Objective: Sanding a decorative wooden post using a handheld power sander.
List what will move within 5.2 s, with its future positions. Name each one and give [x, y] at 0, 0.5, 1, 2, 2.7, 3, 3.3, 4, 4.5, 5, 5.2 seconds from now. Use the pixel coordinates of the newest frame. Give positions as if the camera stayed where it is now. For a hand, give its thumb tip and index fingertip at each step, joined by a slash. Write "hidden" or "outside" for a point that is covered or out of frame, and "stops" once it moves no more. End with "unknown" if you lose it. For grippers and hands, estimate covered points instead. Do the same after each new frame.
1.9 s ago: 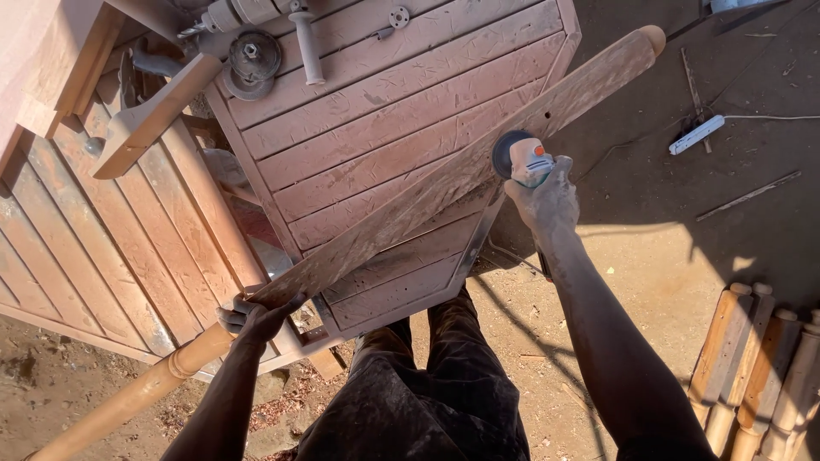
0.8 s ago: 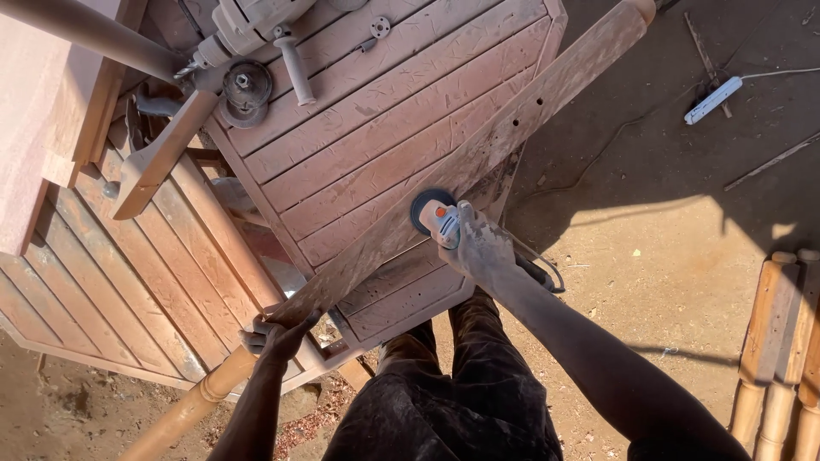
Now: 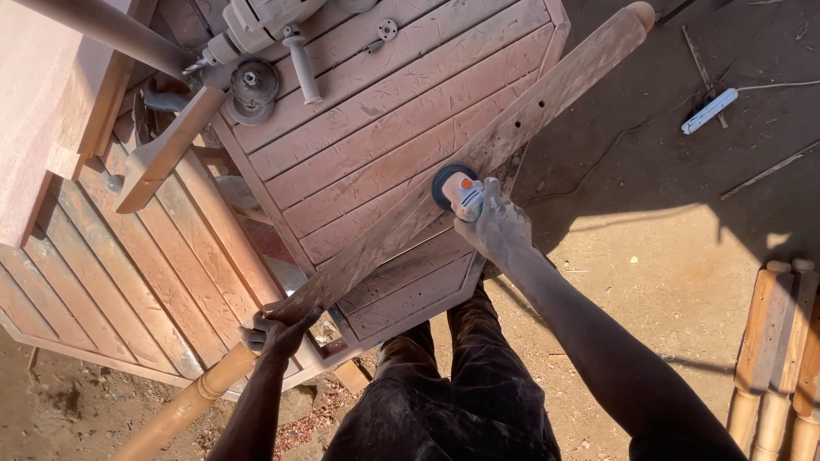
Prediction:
handheld power sander: [464, 196] [539, 141] [477, 165] [524, 133] [484, 164] [448, 202] [401, 237] [334, 292] [302, 318] [268, 339] [251, 356]
long decorative wooden post: [323, 284] [323, 288] [315, 292] [313, 295] [311, 298] [308, 301] [297, 313] [290, 315] stops
left hand: [328, 308]/[258, 314] [324, 310]/[274, 322] [324, 308]/[252, 317] [317, 311]/[256, 317] [315, 312]/[252, 318] [317, 313]/[254, 319] [306, 316]/[246, 326] [328, 315]/[361, 306] [292, 342]/[323, 338] [259, 366]/[288, 361] [245, 374]/[278, 367]
right hand: [460, 219]/[487, 186] [528, 166]/[569, 134] [474, 191]/[500, 154] [514, 162]/[551, 128] [477, 191]/[507, 152] [442, 230]/[469, 190] [396, 267]/[424, 221] [340, 309]/[355, 273] [321, 318]/[329, 288] [290, 331]/[291, 306] [263, 354]/[267, 325]

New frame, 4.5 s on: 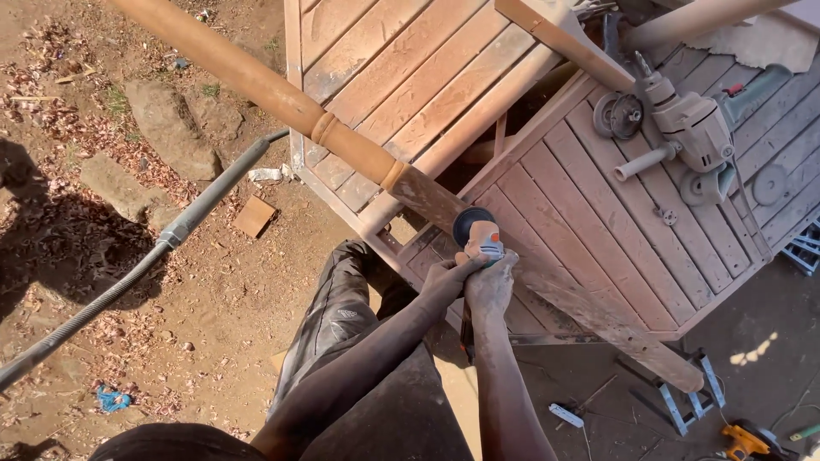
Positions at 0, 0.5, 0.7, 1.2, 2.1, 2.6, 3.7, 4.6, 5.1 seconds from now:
handheld power sander: [483, 242] [452, 213] [433, 201] [453, 216] [459, 217] [505, 255] [453, 212] [459, 214] [424, 197]
left hand: [489, 255]/[478, 271] [456, 229]/[449, 246] [439, 215]/[434, 234] [458, 231]/[445, 252] [470, 226]/[453, 247] [515, 267]/[486, 274] [456, 221]/[441, 233] [465, 224]/[444, 235] [426, 205]/[414, 219]
right hand: [480, 256]/[503, 252] [457, 228]/[475, 219] [440, 214]/[458, 204] [458, 232]/[477, 222] [471, 227]/[482, 227] [514, 267]/[525, 271] [467, 224]/[478, 223] [467, 226]/[482, 228] [431, 207]/[447, 204]

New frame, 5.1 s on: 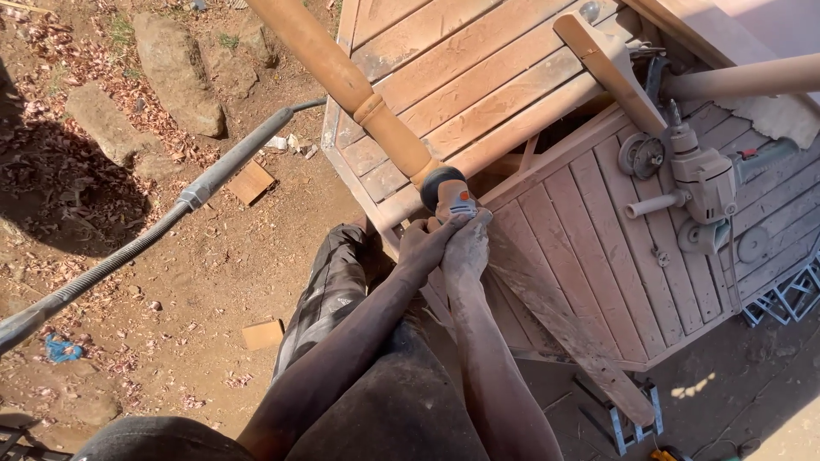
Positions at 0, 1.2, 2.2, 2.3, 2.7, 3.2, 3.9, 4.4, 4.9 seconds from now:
handheld power sander: [455, 204] [483, 239] [477, 237] [487, 249] [515, 275] [491, 243] [519, 273] [541, 286] [553, 313]
left hand: [464, 215]/[442, 223] [494, 255]/[474, 277] [485, 256]/[466, 271] [497, 267]/[475, 281] [526, 293]/[497, 299] [507, 261]/[485, 279] [539, 293]/[507, 299] [565, 306]/[529, 308] [541, 300]/[512, 296]
right hand: [458, 213]/[472, 213] [490, 251]/[499, 250] [479, 253]/[493, 247] [492, 262]/[504, 259] [513, 286]/[525, 290] [490, 257]/[503, 254] [516, 284]/[527, 286] [537, 298]/[548, 299] [531, 311]/[561, 332]

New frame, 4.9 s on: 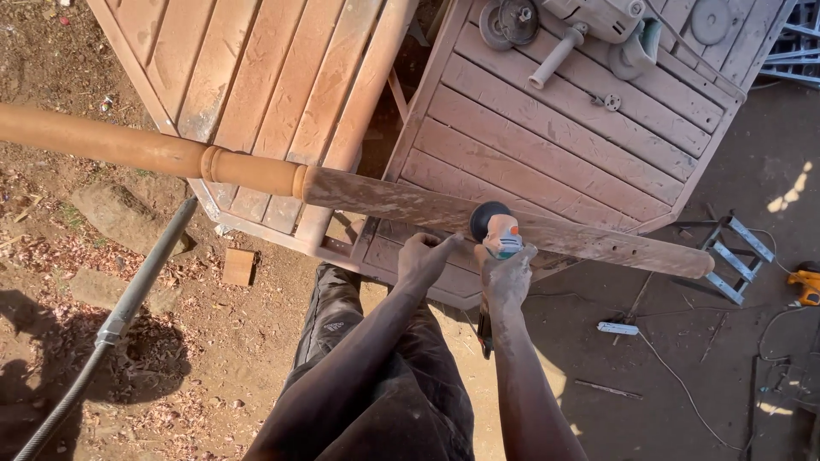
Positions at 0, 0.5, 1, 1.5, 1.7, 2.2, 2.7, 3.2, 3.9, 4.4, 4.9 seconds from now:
handheld power sander: [502, 237] [499, 231] [569, 257] [572, 248] [599, 260] [525, 252] [520, 252] [533, 257] [438, 226] [391, 213] [450, 229]
left hand: [463, 239]/[445, 247] [405, 225]/[345, 205] [413, 230]/[369, 223] [427, 230]/[388, 218] [422, 228]/[387, 219] [416, 228]/[379, 222] [415, 239]/[378, 221] [400, 255]/[358, 231] [451, 252]/[444, 259] [409, 229]/[402, 252] [424, 242]/[408, 252]
right hand: [477, 248]/[523, 249] [482, 249]/[521, 238] [546, 268]/[579, 275] [555, 260]/[592, 262] [577, 270]/[608, 281] [512, 267]/[543, 262] [504, 266]/[537, 265] [515, 268]/[551, 275] [429, 241]/[456, 231] [391, 227]/[417, 216] [474, 224]/[482, 238]

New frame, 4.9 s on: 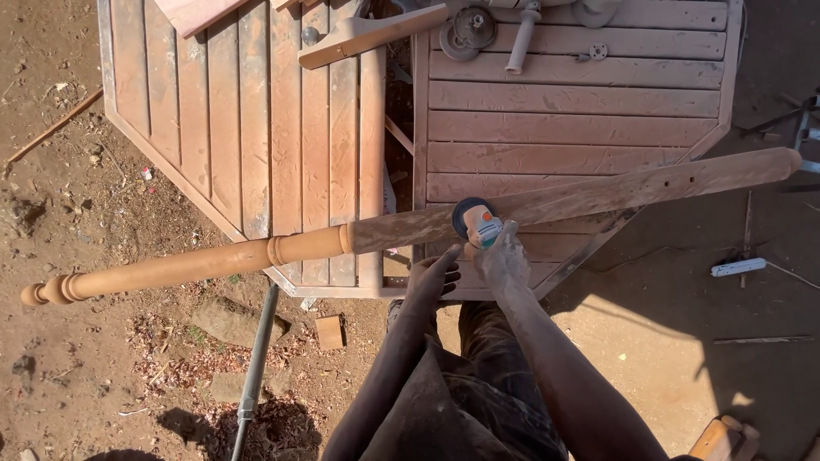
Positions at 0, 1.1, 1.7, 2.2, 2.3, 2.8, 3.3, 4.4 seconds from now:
handheld power sander: [482, 227] [518, 228] [464, 232] [547, 220] [520, 224] [539, 216] [478, 236] [550, 222]
left hand: [460, 247]/[453, 261] [388, 249]/[347, 230] [380, 254]/[348, 229] [385, 252]/[348, 230] [382, 253]/[348, 230] [382, 252]/[347, 232] [382, 250]/[343, 230] [396, 239]/[359, 240]
right hand: [499, 214]/[517, 224] [504, 246]/[543, 233] [458, 252]/[489, 226] [531, 239]/[573, 228] [507, 245]/[546, 228] [528, 234]/[563, 219] [473, 248]/[496, 236] [536, 235]/[569, 228]

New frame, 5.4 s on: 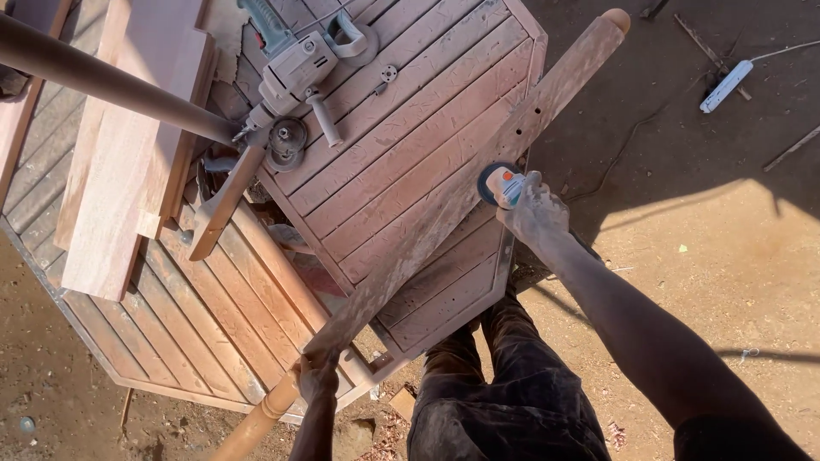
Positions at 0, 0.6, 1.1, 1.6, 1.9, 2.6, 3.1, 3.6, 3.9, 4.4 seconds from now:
handheld power sander: [506, 187] [470, 215] [527, 151] [505, 166] [580, 98] [517, 139] [576, 78] [487, 172] [453, 217] [386, 287]
long decorative wooden post: [350, 319] [362, 304] [359, 309] [361, 303] [360, 306] [363, 303] [359, 306] [358, 313] [353, 317] [344, 332]
left hand: [336, 349]/[319, 353] [367, 309]/[325, 327] [399, 278]/[363, 299] [394, 277]/[328, 315] [394, 280]/[330, 315] [391, 280]/[328, 317] [393, 280]/[329, 315] [393, 280]/[330, 321] [373, 301]/[335, 321] [462, 327]/[451, 316]
right hand: [501, 205]/[532, 184] [466, 235]/[489, 203] [518, 170]/[562, 147] [499, 185]/[533, 158] [570, 114]/[607, 102] [514, 162]/[545, 123] [564, 104]/[608, 80] [479, 197]/[514, 167] [448, 241]/[483, 211] [388, 316]/[405, 271]

